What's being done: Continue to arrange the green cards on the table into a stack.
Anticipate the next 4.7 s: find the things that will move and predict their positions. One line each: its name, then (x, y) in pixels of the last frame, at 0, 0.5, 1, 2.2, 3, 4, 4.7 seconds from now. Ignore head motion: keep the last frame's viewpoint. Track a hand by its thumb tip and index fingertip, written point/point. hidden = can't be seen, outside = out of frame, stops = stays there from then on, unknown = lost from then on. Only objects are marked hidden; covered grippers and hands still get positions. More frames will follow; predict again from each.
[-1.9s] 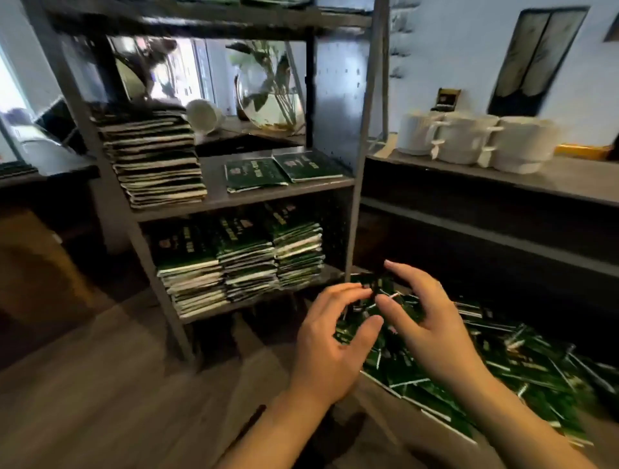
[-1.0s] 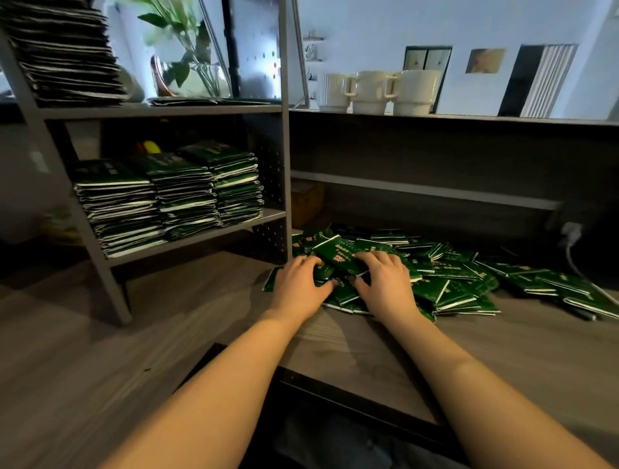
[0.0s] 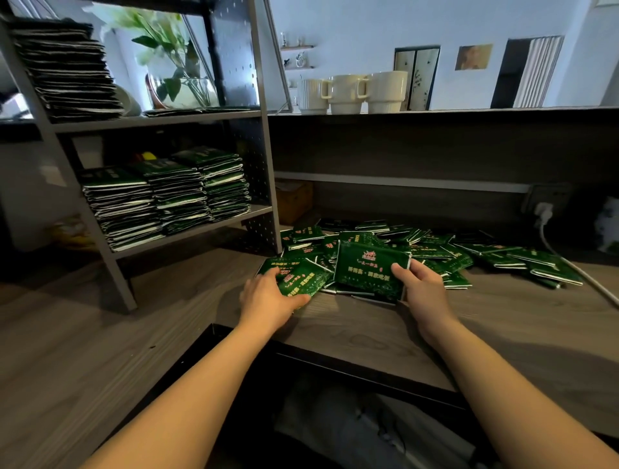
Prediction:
stack of green packets: (302, 278) (313, 281) (326, 289) (284, 268) (323, 287) (334, 287) (315, 282)
green packet: (371, 269) (372, 276) (353, 292) (284, 268) (323, 288) hidden hidden
green packet: hidden hidden hidden (347, 245) (394, 261) (336, 290) (316, 283)
left hand: (309, 295)/(280, 273) (313, 281)/(310, 265) (316, 265)/(327, 271) (273, 270)/(275, 266) (313, 278)/(314, 268) (326, 286)/(319, 268) (303, 272)/(305, 269)
right hand: (391, 265)/(382, 264) (395, 269)/(384, 263) (375, 281)/(382, 281) (336, 261)/(346, 235) (421, 264)/(411, 255) (361, 290)/(367, 275) (357, 265)/(372, 243)

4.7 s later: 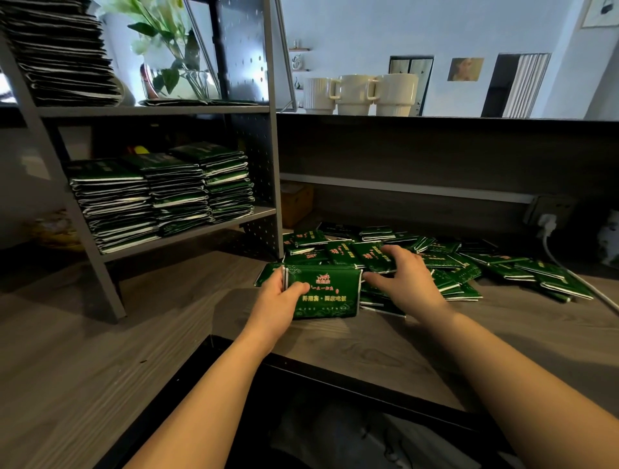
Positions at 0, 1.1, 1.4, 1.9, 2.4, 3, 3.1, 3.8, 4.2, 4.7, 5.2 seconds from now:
stack of green packets: (322, 291) (331, 297) (336, 296) (338, 299) (342, 299) (349, 302) (353, 304) (367, 307) (369, 314) (366, 310) (359, 306)
green packet: (375, 257) (374, 298) (359, 304) (338, 303) (342, 302) (349, 306) (353, 309) hidden hidden hidden hidden
green packet: hidden hidden hidden hidden (408, 280) (446, 260) (429, 262) (371, 316) (369, 321) (366, 317) (359, 313)
left hand: (310, 281)/(311, 277) (323, 286)/(322, 276) (309, 276)/(301, 263) (331, 293)/(311, 265) (337, 295)/(317, 272) (340, 285)/(315, 269) (338, 284)/(311, 267) (370, 303)/(330, 272) (356, 310)/(329, 276) (348, 305)/(333, 274) (344, 301)/(323, 271)
right hand: (366, 274)/(381, 251) (395, 290)/(390, 284) (375, 298)/(382, 288) (376, 298)/(382, 292) (399, 285)/(411, 266) (473, 271)/(463, 269) (461, 274)/(448, 274) (394, 318)/(409, 308) (387, 323)/(395, 293) (408, 295)/(426, 274) (451, 274)/(457, 287)

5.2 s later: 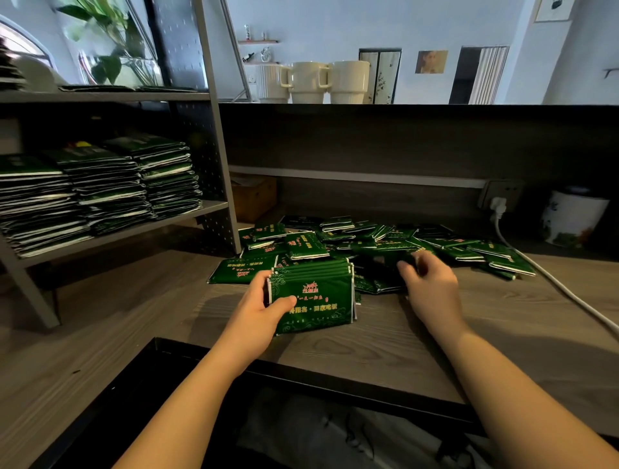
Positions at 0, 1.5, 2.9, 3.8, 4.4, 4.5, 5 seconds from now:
stack of green packets: (311, 297) (318, 303) (308, 295) (308, 291) (318, 299) (318, 300) (325, 264)
green packet: (385, 263) (318, 310) (310, 302) hidden hidden hidden hidden
green packet: hidden hidden (392, 255) (336, 304) (321, 309) (320, 310) (328, 270)
left hand: (295, 292)/(276, 263) (305, 304)/(284, 266) (296, 294)/(270, 264) (291, 284)/(270, 262) (309, 312)/(288, 271) (310, 311)/(290, 273) (316, 271)/(302, 252)
right hand: (403, 259)/(409, 272) (335, 313)/(337, 282) (390, 262)/(395, 252) (351, 300)/(353, 286) (337, 313)/(347, 271) (340, 303)/(348, 271) (394, 270)/(401, 242)

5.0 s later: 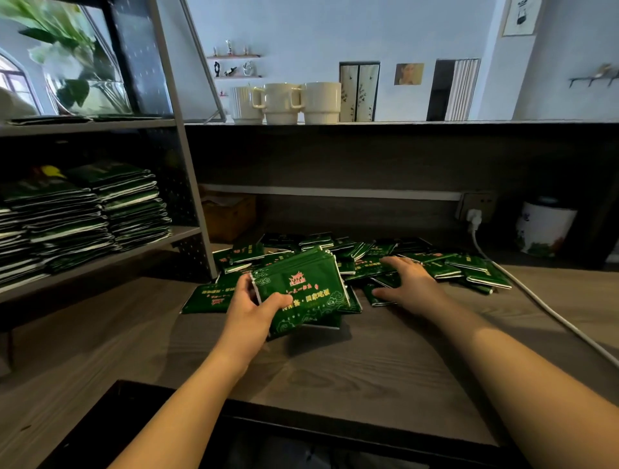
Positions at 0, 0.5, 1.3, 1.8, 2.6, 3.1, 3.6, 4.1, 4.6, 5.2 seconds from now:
stack of green packets: (300, 290) (294, 299) (304, 314) (309, 314) (313, 317) (311, 316) (330, 330) (334, 336) (305, 314) (303, 312)
green packet: hidden (382, 248) (341, 315) (335, 323) (324, 327) hidden hidden hidden hidden hidden
green packet: hidden hidden (373, 258) (376, 270) (402, 283) (349, 327) (334, 348) (336, 349) (311, 322) (309, 320)
left hand: (291, 298)/(276, 279) (288, 299)/(263, 284) (290, 313)/(264, 286) (318, 326)/(267, 284) (309, 323)/(263, 285) (306, 320)/(269, 284) (319, 352)/(284, 289) (325, 356)/(300, 302) (303, 323)/(269, 298) (299, 319)/(264, 289)
right hand: (373, 290)/(380, 260) (398, 257)/(395, 248) (376, 300)/(369, 297) (367, 305)/(368, 291) (410, 286)/(415, 275) (355, 334)/(360, 318) (342, 362)/(358, 286) (344, 354)/(357, 284) (363, 291)/(385, 268) (377, 287)/(379, 271)

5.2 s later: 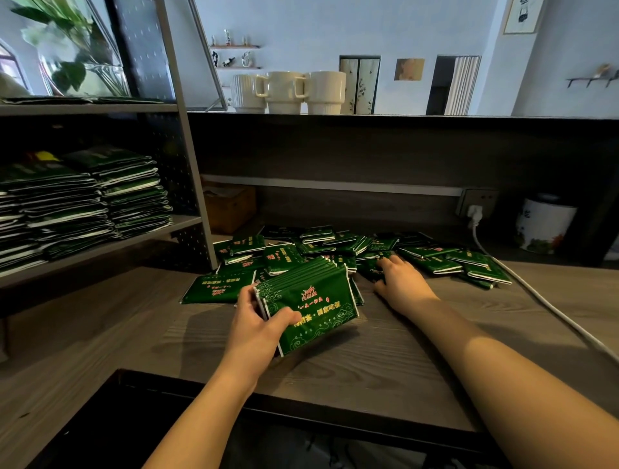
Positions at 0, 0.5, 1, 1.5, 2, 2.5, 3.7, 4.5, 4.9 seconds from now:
stack of green packets: (306, 304) (307, 306) (321, 311) (319, 315) (327, 309) (328, 308) (342, 326) (312, 328) (196, 302)
green packet: (311, 311) (313, 315) (327, 325) (327, 335) hidden hidden hidden hidden hidden
green packet: (372, 267) (383, 289) (396, 273) (374, 293) (344, 332) (335, 330) hidden hidden hidden
green packet: hidden (395, 314) (421, 289) (432, 318) (401, 331) (394, 342) (349, 347) (317, 342) (207, 310)
left hand: (302, 310)/(266, 280) (304, 314)/(270, 288) (317, 329)/(278, 282) (335, 329)/(287, 279) (339, 332)/(282, 277) (333, 333)/(280, 278) (334, 350)/(301, 284) (302, 346)/(280, 297) (200, 309)/(155, 286)
right hand: (378, 280)/(380, 265) (400, 323)/(393, 295) (423, 284)/(418, 276) (431, 302)/(409, 286) (390, 317)/(382, 301) (399, 332)/(394, 306) (365, 370)/(364, 281) (360, 339)/(359, 278) (283, 311)/(296, 266)

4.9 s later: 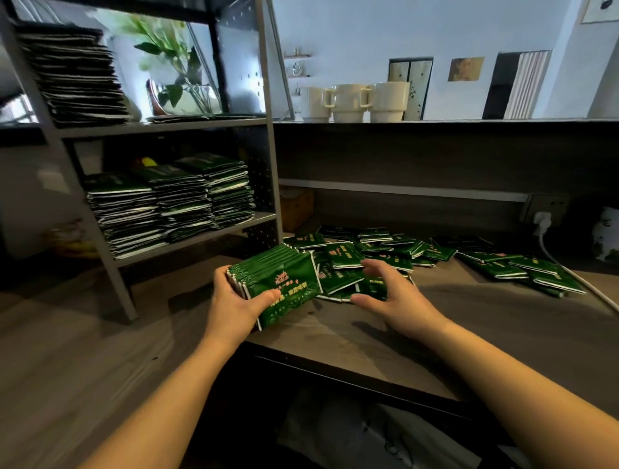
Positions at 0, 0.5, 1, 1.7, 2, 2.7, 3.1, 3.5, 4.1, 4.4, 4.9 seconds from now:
stack of green packets: (276, 284) (273, 283) (275, 283) (275, 286) (276, 285) (279, 284) (279, 284) (285, 286) (286, 288) (292, 281) (370, 270)
green packet: hidden hidden (343, 255) (351, 257) (363, 238) (297, 303) (294, 306) hidden hidden hidden hidden
green packet: hidden hidden hidden hidden (397, 231) (324, 275) (332, 277) (308, 302) (296, 304) (301, 291) (375, 273)
left hand: (279, 290)/(244, 269) (276, 289)/(244, 267) (274, 289)/(244, 267) (275, 295)/(247, 268) (278, 296)/(251, 266) (289, 311)/(255, 267) (286, 309)/(254, 268) (284, 312)/(256, 266) (292, 316)/(260, 267) (298, 295)/(264, 264) (360, 286)/(338, 266)
right hand: (350, 298)/(360, 260) (326, 293)/(340, 252) (348, 277)/(345, 268) (362, 270)/(358, 255) (403, 241)/(400, 236) (328, 282)/(323, 274) (341, 276)/(336, 265) (316, 304)/(327, 292) (302, 310)/(321, 253) (303, 294)/(326, 252) (363, 276)/(352, 259)

